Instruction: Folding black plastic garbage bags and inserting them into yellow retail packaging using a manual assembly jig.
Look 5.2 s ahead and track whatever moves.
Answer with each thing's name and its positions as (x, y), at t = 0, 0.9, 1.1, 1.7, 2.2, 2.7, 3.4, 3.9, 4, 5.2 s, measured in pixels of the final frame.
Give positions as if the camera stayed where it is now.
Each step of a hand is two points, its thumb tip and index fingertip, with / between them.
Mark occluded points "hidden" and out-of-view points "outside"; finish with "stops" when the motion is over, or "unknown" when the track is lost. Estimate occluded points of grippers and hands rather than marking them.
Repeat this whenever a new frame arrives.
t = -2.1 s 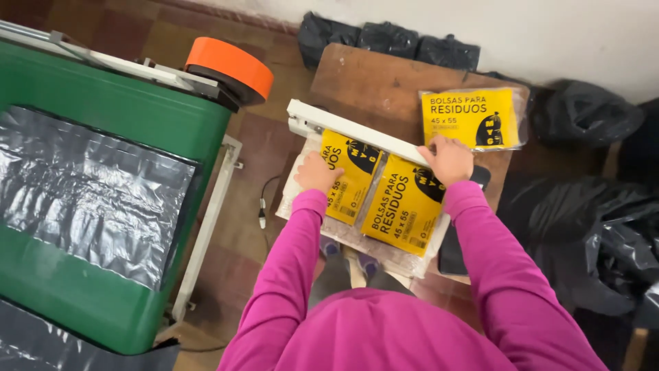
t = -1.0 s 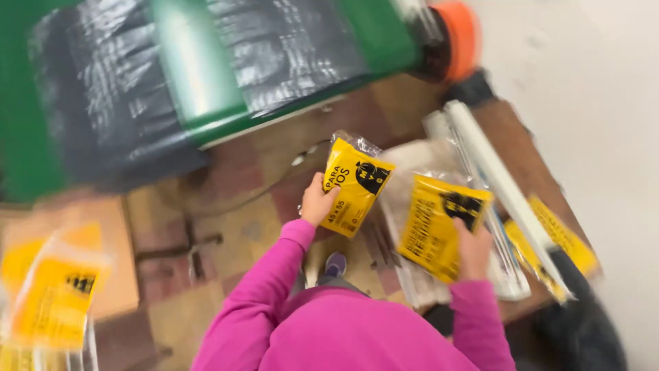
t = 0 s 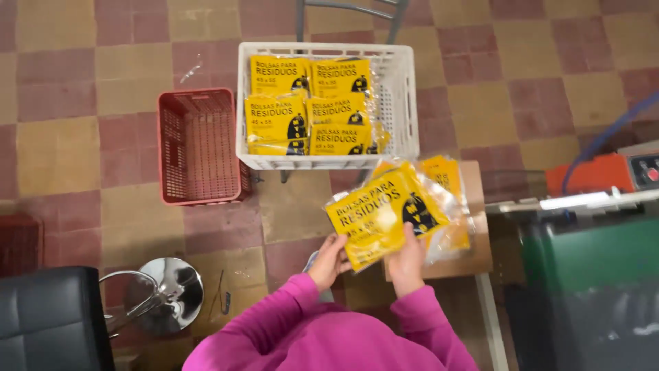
stack of black garbage bags: (592, 328) (592, 328) (592, 328) (650, 283) (595, 236) (593, 238) (636, 250) (589, 250) (587, 255) (604, 290)
left hand: (335, 229)/(349, 231) (465, 190)/(465, 185) (521, 227)/(511, 219) (562, 239)/(565, 228) (553, 197)/(546, 184) (594, 185)/(591, 177) (616, 171)/(618, 166) (569, 241)/(597, 213) (545, 242)/(579, 217) outside
right hand: (408, 224)/(413, 211) (475, 305)/(475, 304) (526, 338)/(532, 340) (591, 355)/(563, 334) outside outside (628, 300)/(654, 295) (593, 259)/(634, 262) (594, 275)/(635, 280) outside

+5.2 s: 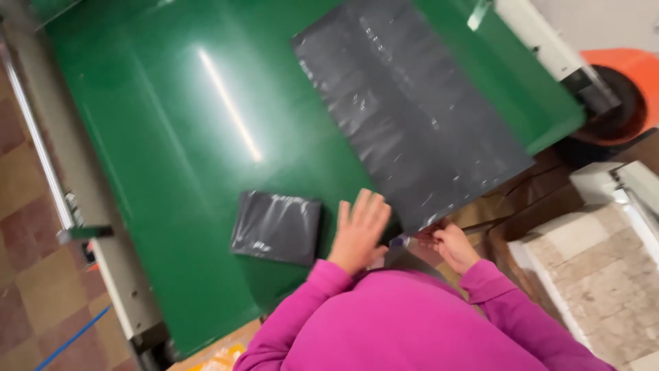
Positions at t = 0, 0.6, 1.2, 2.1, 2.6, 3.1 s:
stack of black garbage bags: (412, 111) (407, 94) (402, 104) (416, 119) (420, 124) (445, 127)
left hand: (381, 245)/(379, 201) (385, 165)/(382, 162) (342, 121)/(334, 126) (351, 101)/(343, 96) (397, 157)/(376, 120) (426, 124)/(418, 148)
right hand: (430, 235)/(420, 226) (527, 163)/(527, 133) (417, 26)/outside (452, 134)/(454, 112) (441, 120)/(460, 83) (447, 176)/(441, 164)

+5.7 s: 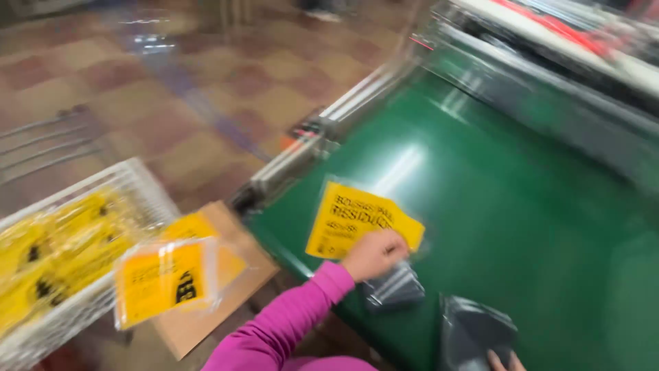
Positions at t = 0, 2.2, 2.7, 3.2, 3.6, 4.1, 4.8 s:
stack of black garbage bags: (393, 286) (393, 286) (393, 286) (393, 286) (393, 286) (310, 261) (349, 285)
stack of black garbage bags: (476, 335) hidden hidden hidden (429, 348) hidden hidden
yellow printed packaging sleeve: (362, 222) (472, 263) (467, 280) (431, 317) (414, 370) (427, 309) (417, 313)
left hand: (401, 254)/(400, 252) (416, 299)/(415, 281) (414, 280)/(417, 275) (378, 356)/(382, 351) (386, 315)/(383, 309) (314, 246)/(313, 231) (264, 281)/(263, 279)

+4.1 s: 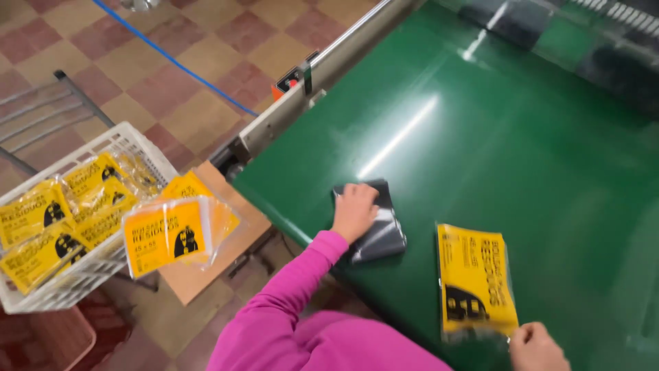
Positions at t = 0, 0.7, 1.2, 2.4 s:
stack of black garbage bags: (373, 222) (410, 256) (420, 269) (396, 300)
yellow printed packaging sleeve: (165, 237) (165, 237) (174, 251) (384, 191)
left hand: (376, 209)/(376, 195) (330, 235)/(329, 235) (223, 249)/(215, 248) (375, 226)/(371, 223)
right hand: (520, 330)/(523, 331) (410, 244)/(423, 247) (420, 253)/(427, 256) (427, 284)/(422, 274)

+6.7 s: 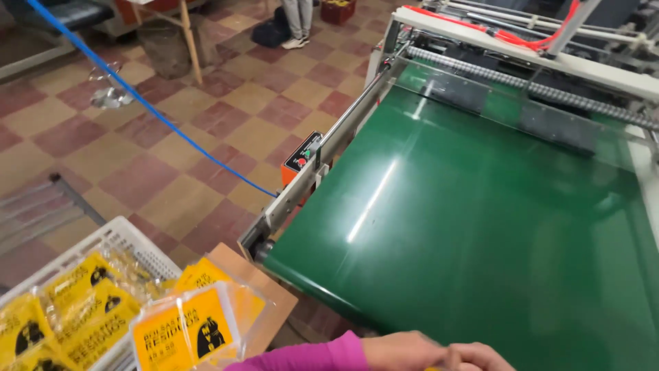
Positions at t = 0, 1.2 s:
left hand: outside/(445, 369) outside
right hand: (450, 363)/outside outside

